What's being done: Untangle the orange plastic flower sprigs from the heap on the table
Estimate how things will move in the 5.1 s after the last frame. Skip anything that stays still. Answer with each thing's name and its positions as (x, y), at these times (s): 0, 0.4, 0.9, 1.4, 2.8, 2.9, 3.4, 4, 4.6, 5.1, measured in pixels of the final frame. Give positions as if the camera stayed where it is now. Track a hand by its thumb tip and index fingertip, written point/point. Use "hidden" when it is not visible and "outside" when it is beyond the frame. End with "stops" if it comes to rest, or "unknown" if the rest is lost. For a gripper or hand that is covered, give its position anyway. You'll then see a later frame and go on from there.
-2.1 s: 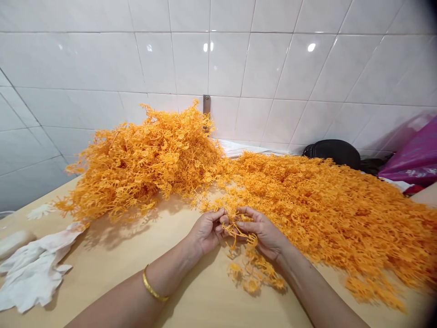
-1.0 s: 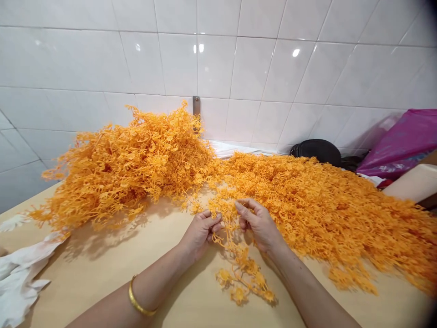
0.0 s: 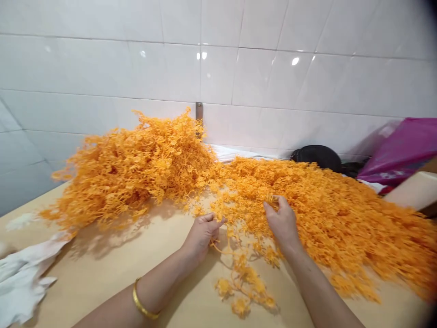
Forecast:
orange plastic flower sprig: (239, 264) (237, 265) (237, 264) (236, 266) (238, 274) (239, 274) (238, 276) (229, 271) (228, 267) (232, 269)
left hand: (227, 218)/(216, 224) (232, 229)/(224, 234) (224, 215)/(223, 227) (235, 229)/(221, 235) (236, 230)/(225, 237) (236, 230)/(226, 237) (234, 233)/(231, 238) (226, 222)/(218, 229) (220, 213)/(215, 224) (233, 230)/(226, 230)
right hand: (264, 201)/(267, 200) (231, 219)/(226, 210) (234, 211)/(234, 223) (232, 212)/(233, 222) (247, 205)/(248, 208) (244, 207)/(246, 210) (228, 216)/(232, 227) (256, 204)/(253, 202) (226, 234)/(226, 239) (240, 212)/(237, 210)

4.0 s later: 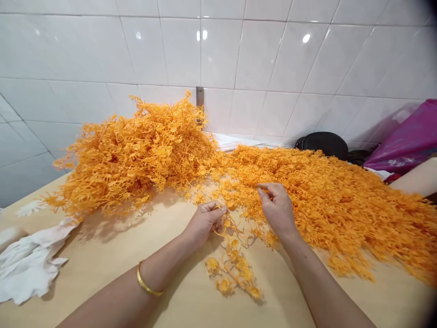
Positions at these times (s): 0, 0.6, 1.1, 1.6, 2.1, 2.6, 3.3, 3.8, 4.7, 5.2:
orange plastic flower sprig: (232, 253) (231, 249) (235, 252) (221, 245) (209, 242) (209, 240) (224, 222) (229, 219) stops
left hand: (230, 208)/(222, 215) (223, 200)/(219, 210) (236, 216)/(229, 216) (217, 196)/(208, 209) (204, 188)/(204, 197) (204, 189)/(200, 197) (216, 196)/(218, 204) (220, 199)/(218, 202) (226, 203)/(217, 215) (235, 212)/(235, 210)
right hand: (260, 191)/(257, 189) (229, 220)/(229, 225) (243, 199)/(240, 197) (240, 207)/(233, 202) (235, 206)/(233, 205) (231, 224)/(234, 231) (245, 198)/(243, 194) (231, 207)/(229, 212) (233, 209)/(227, 211) (233, 200)/(235, 209)

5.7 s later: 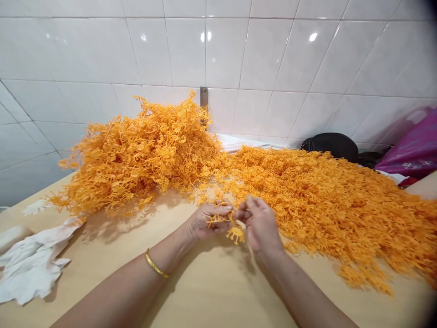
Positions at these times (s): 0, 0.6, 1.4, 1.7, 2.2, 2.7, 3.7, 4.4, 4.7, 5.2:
orange plastic flower sprig: (228, 224) (226, 226) (228, 222) (227, 222) (230, 227) (230, 230) (228, 225) (221, 222) (222, 223) (218, 222)
left hand: (231, 211)/(229, 215) (231, 231)/(228, 225) (230, 205)/(225, 207) (230, 206)/(228, 207) (233, 214)/(232, 212) (238, 217)/(237, 213) (232, 207)/(230, 212) (225, 202)/(224, 206) (228, 204)/(224, 209) (223, 202)/(218, 207)
right hand: (253, 193)/(255, 202) (245, 201)/(239, 205) (233, 215)/(227, 211) (236, 207)/(233, 210) (236, 206)/(236, 208) (239, 200)/(242, 211) (229, 209)/(232, 218) (247, 199)/(245, 202) (231, 216)/(238, 224) (260, 191)/(259, 193)

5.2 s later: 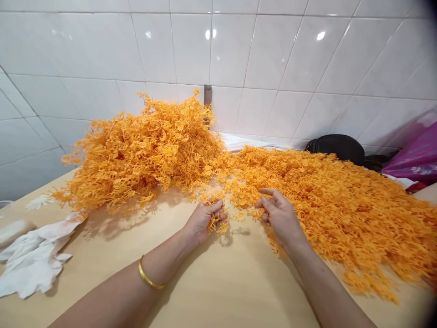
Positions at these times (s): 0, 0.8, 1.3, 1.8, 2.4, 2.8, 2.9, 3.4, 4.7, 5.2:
orange plastic flower sprig: (219, 222) (218, 215) (215, 218) (221, 215) (212, 212) (216, 212) (217, 212) (216, 221) (279, 251) hidden
left hand: (224, 202)/(219, 207) (218, 199)/(217, 201) (218, 199)/(215, 204) (224, 196)/(216, 203) (214, 193)/(211, 197) (217, 195)/(216, 199) (219, 196)/(220, 201) (222, 195)/(216, 203) (281, 274)/(277, 254) unknown
right hand: (263, 193)/(261, 194) (243, 203)/(245, 213) (232, 217)/(233, 221) (240, 204)/(243, 212) (245, 208)/(243, 207) (215, 220)/(218, 225) (215, 218)/(217, 224) (237, 222)/(234, 228) unknown

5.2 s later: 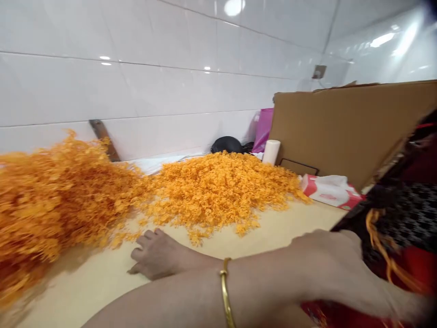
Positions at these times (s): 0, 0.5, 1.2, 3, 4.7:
tangled heap of orange sprigs: (58, 205) (58, 205) (48, 216) (57, 215) (57, 219)

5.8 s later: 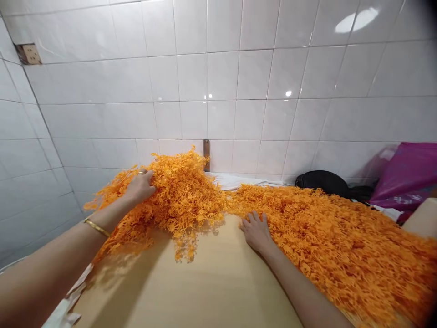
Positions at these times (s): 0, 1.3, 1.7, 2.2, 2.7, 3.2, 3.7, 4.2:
tangled heap of orange sprigs: hidden hidden (154, 202) (162, 197) (158, 200) stops
pile of loose orange flowers: (331, 241) (312, 228) (321, 231) (322, 235) (331, 243) (345, 232) (314, 233) (274, 222)
right hand: (243, 225)/(242, 224) (215, 206)/(216, 202) (239, 203)/(240, 198) (274, 229)/(269, 216) (359, 317)/(384, 284) (363, 283)/(385, 264) unknown

